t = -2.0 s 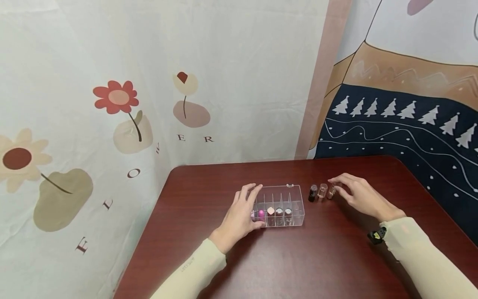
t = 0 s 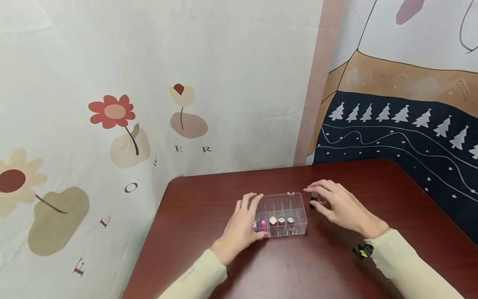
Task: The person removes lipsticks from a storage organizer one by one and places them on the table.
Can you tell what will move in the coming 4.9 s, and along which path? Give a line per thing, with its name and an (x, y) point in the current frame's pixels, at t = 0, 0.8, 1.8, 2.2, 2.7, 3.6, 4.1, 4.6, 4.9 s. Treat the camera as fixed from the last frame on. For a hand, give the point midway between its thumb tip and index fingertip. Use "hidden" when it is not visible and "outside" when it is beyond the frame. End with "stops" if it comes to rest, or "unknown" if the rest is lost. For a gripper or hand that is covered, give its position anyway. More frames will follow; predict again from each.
clear lipstick with silver top: (291, 224) (291, 224) (291, 223) (291, 223) (292, 223) (292, 220) (292, 217) (294, 213) (295, 212)
right hand: (302, 199) (285, 216) (285, 222) (286, 223) (286, 223) (286, 217) (287, 214) (288, 210) (290, 207)

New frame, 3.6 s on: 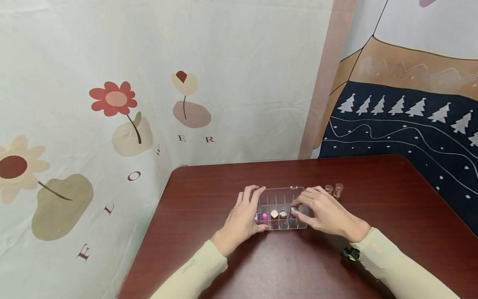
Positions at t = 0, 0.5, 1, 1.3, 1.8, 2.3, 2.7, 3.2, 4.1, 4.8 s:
clear lipstick with silver top: (294, 214) (294, 212) (296, 208) (298, 206) (301, 203) (309, 198) (316, 194) (329, 190) (349, 183) (354, 184)
right hand: (287, 211) (288, 208) (290, 204) (292, 202) (296, 198) (304, 193) (313, 190) (325, 185) (347, 177) (352, 178)

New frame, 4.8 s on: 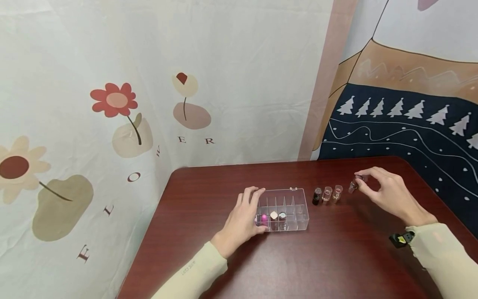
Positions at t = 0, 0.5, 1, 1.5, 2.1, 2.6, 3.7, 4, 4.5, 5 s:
clear lipstick with silver top: (353, 186) (352, 189) (350, 193) stops
right hand: (351, 180) (349, 184) (347, 187) (345, 189) (343, 190) (342, 190) (336, 187) (328, 191) (308, 198) (290, 206)

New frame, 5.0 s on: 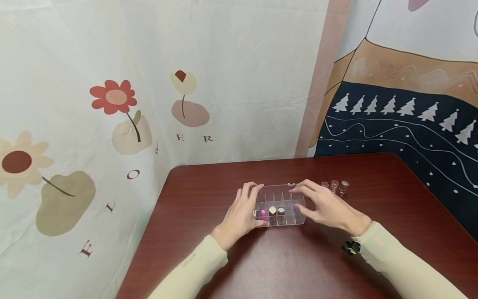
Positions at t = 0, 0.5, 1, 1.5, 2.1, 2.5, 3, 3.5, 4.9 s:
smoky lipstick with silver top: (281, 214) (281, 214) (281, 214) (281, 214) (281, 214) (281, 213) (282, 212) (283, 210) (293, 200)
right hand: (288, 201) (279, 206) (275, 210) (273, 212) (272, 213) (273, 211) (274, 212) (276, 208) (289, 197)

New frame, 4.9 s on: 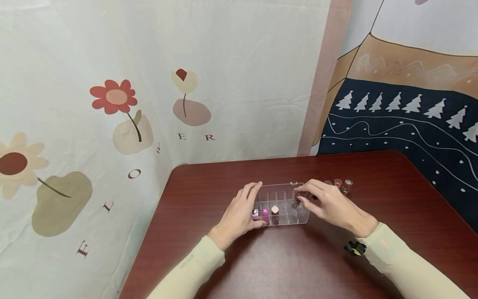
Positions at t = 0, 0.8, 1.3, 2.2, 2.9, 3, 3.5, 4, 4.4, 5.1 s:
smoky lipstick with silver top: (296, 200) (308, 195) (315, 195) (318, 198) stops
right hand: (292, 197) (303, 191) (310, 191) (316, 194) (316, 196) (316, 197) (315, 198) (315, 196) (311, 195) (289, 200)

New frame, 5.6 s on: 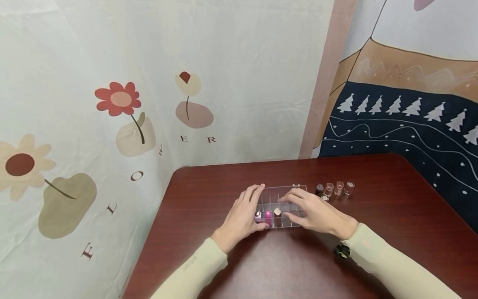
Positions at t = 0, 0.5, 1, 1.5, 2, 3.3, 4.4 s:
reddish-brown lipstick with gold top: (277, 216) (277, 216) (277, 217) (278, 216) (278, 214) (291, 207) (312, 195)
right hand: (277, 210) (272, 214) (271, 215) (270, 214) (272, 213) (284, 202) (306, 191)

